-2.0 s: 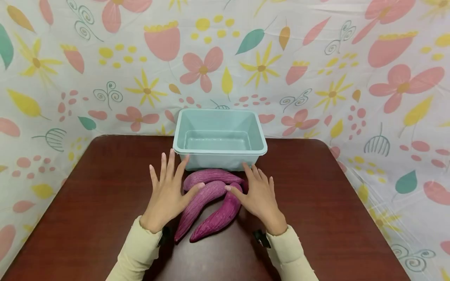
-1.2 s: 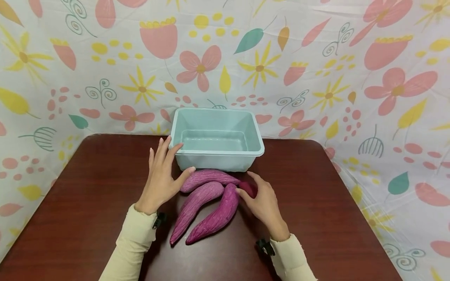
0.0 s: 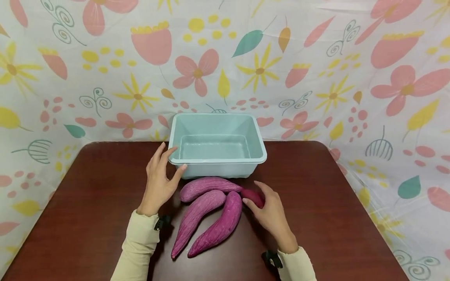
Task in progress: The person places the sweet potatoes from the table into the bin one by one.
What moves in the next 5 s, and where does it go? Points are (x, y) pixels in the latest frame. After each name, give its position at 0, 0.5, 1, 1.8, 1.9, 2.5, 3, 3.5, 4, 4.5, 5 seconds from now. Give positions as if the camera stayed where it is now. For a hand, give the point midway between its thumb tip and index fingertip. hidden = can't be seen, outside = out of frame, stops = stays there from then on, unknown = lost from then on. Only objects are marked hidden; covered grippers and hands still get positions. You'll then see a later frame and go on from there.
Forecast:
small dark red sweet potato: (252, 197) (252, 198) (253, 199) (254, 196) (254, 194) (254, 188) (251, 183) (247, 179) (239, 169) (232, 163) (223, 155)
right hand: (257, 192) (258, 194) (259, 198) (261, 193) (260, 192) (260, 185) (257, 180) (252, 175) (245, 167) (236, 160) (227, 152)

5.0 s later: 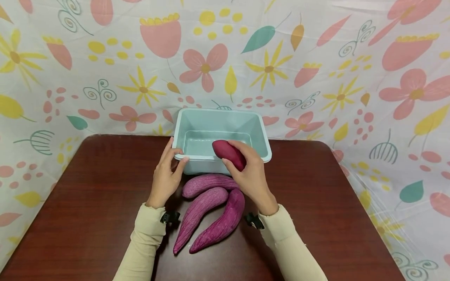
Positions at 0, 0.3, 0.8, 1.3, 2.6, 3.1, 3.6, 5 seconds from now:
small dark red sweet potato: (229, 154) (225, 148) (212, 142) (203, 141) (226, 154) stops
right hand: (233, 151) (229, 144) (216, 140) (209, 138) (222, 161) (231, 177) (238, 190) (240, 198)

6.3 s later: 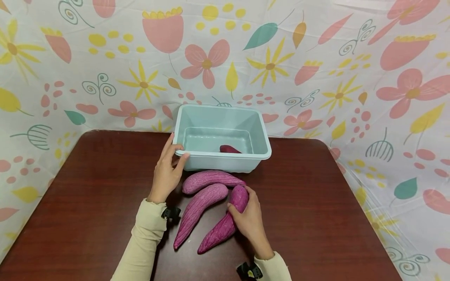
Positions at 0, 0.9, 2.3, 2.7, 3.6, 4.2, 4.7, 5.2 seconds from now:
long magenta sweet potato: (228, 222) (228, 218) (224, 196) (223, 186) (212, 151) (214, 138) (216, 128) (214, 146)
right hand: (245, 195) (244, 187) (239, 162) (239, 150) (231, 120) (235, 110) (240, 104) (238, 109)

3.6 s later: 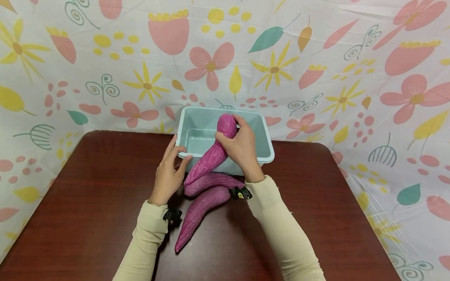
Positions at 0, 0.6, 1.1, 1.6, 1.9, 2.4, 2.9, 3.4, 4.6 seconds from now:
long magenta sweet potato: (214, 154) (217, 140) (219, 131) (217, 149) stops
right hand: (234, 123) (238, 113) (244, 107) (241, 111) (241, 113) (238, 123) (235, 152) (225, 181) (217, 198)

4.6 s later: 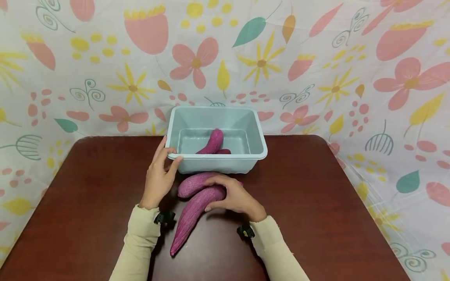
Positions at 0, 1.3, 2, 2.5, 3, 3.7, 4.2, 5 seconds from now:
long tapered light purple sweet potato: (193, 212) (203, 207) (204, 190) (204, 172) (208, 146) (204, 126) (206, 124) (222, 146)
right hand: (211, 198) (225, 198) (229, 183) (230, 165) (233, 144) (228, 124) (229, 117) (227, 142)

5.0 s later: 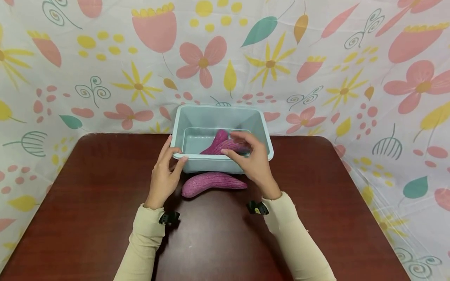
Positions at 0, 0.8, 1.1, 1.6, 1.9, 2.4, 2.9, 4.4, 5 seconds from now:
curved light purple sweet potato: (213, 180) (213, 180) (213, 180) (213, 180) (213, 180) (212, 181) (213, 181) (222, 178) (222, 170)
right hand: (234, 143) (236, 177) (237, 177) (236, 179) (236, 180) (232, 185) (233, 184) (243, 181) (247, 171)

